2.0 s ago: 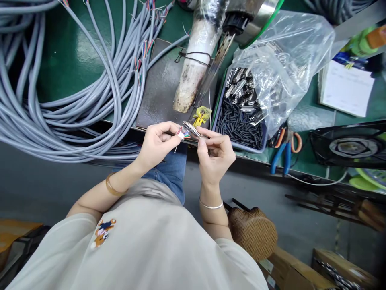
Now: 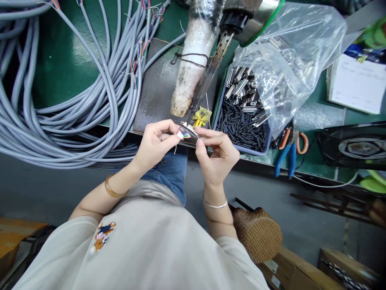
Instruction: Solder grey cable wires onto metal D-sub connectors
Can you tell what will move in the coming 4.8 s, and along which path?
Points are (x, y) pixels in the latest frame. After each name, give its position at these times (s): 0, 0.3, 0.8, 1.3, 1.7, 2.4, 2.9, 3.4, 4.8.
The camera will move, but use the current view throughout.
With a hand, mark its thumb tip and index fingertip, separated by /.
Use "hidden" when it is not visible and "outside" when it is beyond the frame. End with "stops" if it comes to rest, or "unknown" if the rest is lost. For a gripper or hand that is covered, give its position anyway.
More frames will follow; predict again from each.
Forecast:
thin silver solder wire: (207, 105) (206, 107) (205, 108) (206, 107) hidden hidden hidden hidden (203, 113)
right hand: (198, 141)/(199, 146) (195, 139)/(196, 144) (195, 138)/(196, 143) (194, 138)/(195, 143) (196, 138)/(199, 143) (192, 136)/(194, 141) (192, 135)/(194, 139) (194, 135)/(195, 141) (190, 138)/(190, 143)

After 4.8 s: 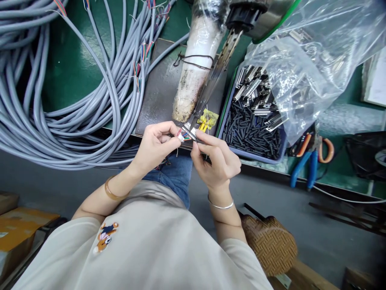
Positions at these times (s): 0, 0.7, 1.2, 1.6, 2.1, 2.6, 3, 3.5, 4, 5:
grey cable with coloured wire ends: (180, 135) (181, 146) (177, 137) (178, 133) (180, 131) (179, 131) (178, 131) (178, 131) (180, 140) (181, 133)
metal D-sub connector: (189, 133) (189, 141) (186, 132) (186, 130) (188, 128) (187, 129) (186, 129) (186, 128) (189, 134) (189, 130)
thin silver solder wire: (206, 117) (211, 118) (207, 117) (206, 116) (206, 118) (207, 117) (207, 116) (206, 118) (221, 116) (206, 119)
left hand: (185, 140)/(177, 143) (187, 150)/(178, 149) (184, 142)/(174, 142) (183, 138)/(174, 138) (185, 136)/(175, 137) (185, 136)/(174, 138) (185, 137)/(174, 138) (183, 136)/(173, 137) (187, 145)/(177, 145) (184, 138)/(176, 139)
right hand: (192, 144)/(192, 149) (199, 148)/(199, 153) (192, 146)/(191, 152) (193, 143)/(192, 152) (194, 141)/(194, 147) (193, 141)/(192, 146) (192, 141)/(191, 148) (189, 140)/(190, 146) (241, 156)/(264, 145) (195, 141)/(196, 145)

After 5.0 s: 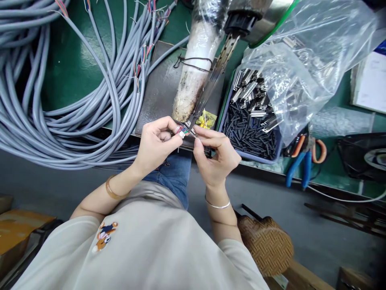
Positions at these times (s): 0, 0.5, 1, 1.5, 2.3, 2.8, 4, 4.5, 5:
grey cable with coloured wire ends: (182, 133) (181, 134) (181, 135) (182, 132) (182, 134) (182, 134) (178, 150) (177, 155) (179, 152)
metal D-sub connector: (189, 130) (190, 132) (188, 132) (190, 130) (190, 130) (190, 131) (194, 145) (190, 148) (192, 144)
thin silver solder wire: (205, 119) (207, 117) (206, 119) (204, 119) hidden hidden hidden (206, 120) (216, 121)
left hand: (184, 138)/(176, 139) (185, 139)/(177, 140) (184, 141)/(176, 141) (184, 139)/(176, 139) (186, 139)/(178, 140) (186, 140)/(178, 141) (181, 155)/(178, 150) (183, 164)/(179, 159) (185, 160)/(179, 156)
right hand: (195, 141)/(196, 145) (194, 144)/(195, 150) (193, 143)/(195, 147) (194, 140)/(195, 144) (193, 139)/(195, 144) (192, 139)/(194, 143) (197, 156)/(200, 163) (200, 156)/(202, 162) (225, 157)/(229, 154)

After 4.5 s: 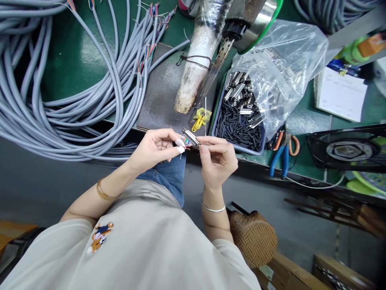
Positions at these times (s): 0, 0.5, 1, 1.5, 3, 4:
grey cable with coloured wire ends: (179, 144) (180, 142) (182, 141) (181, 132) (183, 129) (178, 129)
metal D-sub connector: (191, 138) (193, 134) (192, 134) (188, 126) stops
thin silver solder wire: (206, 113) (215, 112) (210, 115) (210, 109) (208, 108) (206, 111)
left hand: (185, 152)/(181, 148) (186, 149)/(181, 146) (192, 149)/(182, 146) (185, 136)/(179, 137) (186, 132)/(183, 134) (182, 132)/(179, 133)
right hand: (199, 146)/(201, 151) (222, 144)/(227, 140) (197, 144)/(196, 148) (193, 140)/(193, 143) (194, 133)/(194, 137) (187, 135)/(189, 137)

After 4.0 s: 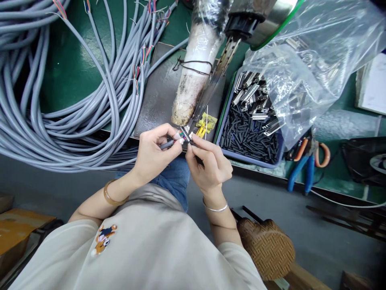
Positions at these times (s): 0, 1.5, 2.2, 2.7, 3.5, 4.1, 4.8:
grey cable with coloured wire ends: (176, 140) (170, 183) (174, 163) (172, 167) (175, 161) (176, 150) (179, 137)
metal D-sub connector: (186, 135) (186, 183) (184, 149) (189, 153) (187, 151) (185, 141) (189, 132)
thin silver solder wire: (207, 121) hidden (208, 128) (201, 138) (203, 132) (203, 128) (204, 122)
small black heat-shrink sleeve: hidden (239, 130) (192, 160) (181, 164) hidden hidden hidden
left hand: (181, 143)/(177, 145) (177, 187)/(176, 183) (180, 164)/(181, 165) (173, 172)/(183, 161) (177, 163)/(177, 168) (178, 152)/(176, 155) (176, 138)/(177, 143)
right hand: (186, 146)/(188, 150) (235, 126)/(240, 131) (197, 162)/(194, 163) (181, 162)/(185, 171) (191, 159)/(188, 145) (191, 155)/(196, 159) (193, 143)/(197, 147)

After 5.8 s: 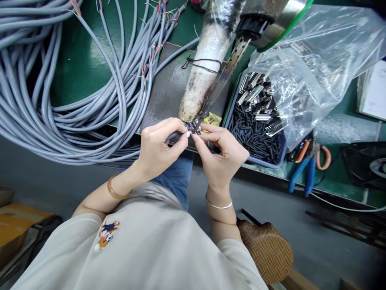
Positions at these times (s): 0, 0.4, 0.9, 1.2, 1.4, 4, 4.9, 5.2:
grey cable with coloured wire ends: (186, 130) (186, 134) (184, 139) (186, 133) (186, 131) hidden hidden hidden
thin silver solder wire: hidden hidden (226, 120) hidden hidden (231, 142) (217, 135) (208, 127)
grey cable with coloured wire ends: hidden hidden hidden hidden hidden (144, 63) (177, 152) (181, 154)
left hand: (183, 133)/(183, 139) (184, 137)/(185, 143) (182, 140)/(184, 146) (182, 136)/(182, 140) (183, 133)/(183, 138) (159, 86)/(152, 85) (181, 158)/(183, 150) (187, 160)/(183, 156)
right hand: (194, 134)/(196, 140) (198, 139)/(200, 146) (250, 161)/(271, 152) (199, 142)/(198, 144) (198, 138)/(198, 141) (227, 202)/(230, 202) (223, 167)/(214, 163) (192, 154)/(191, 153)

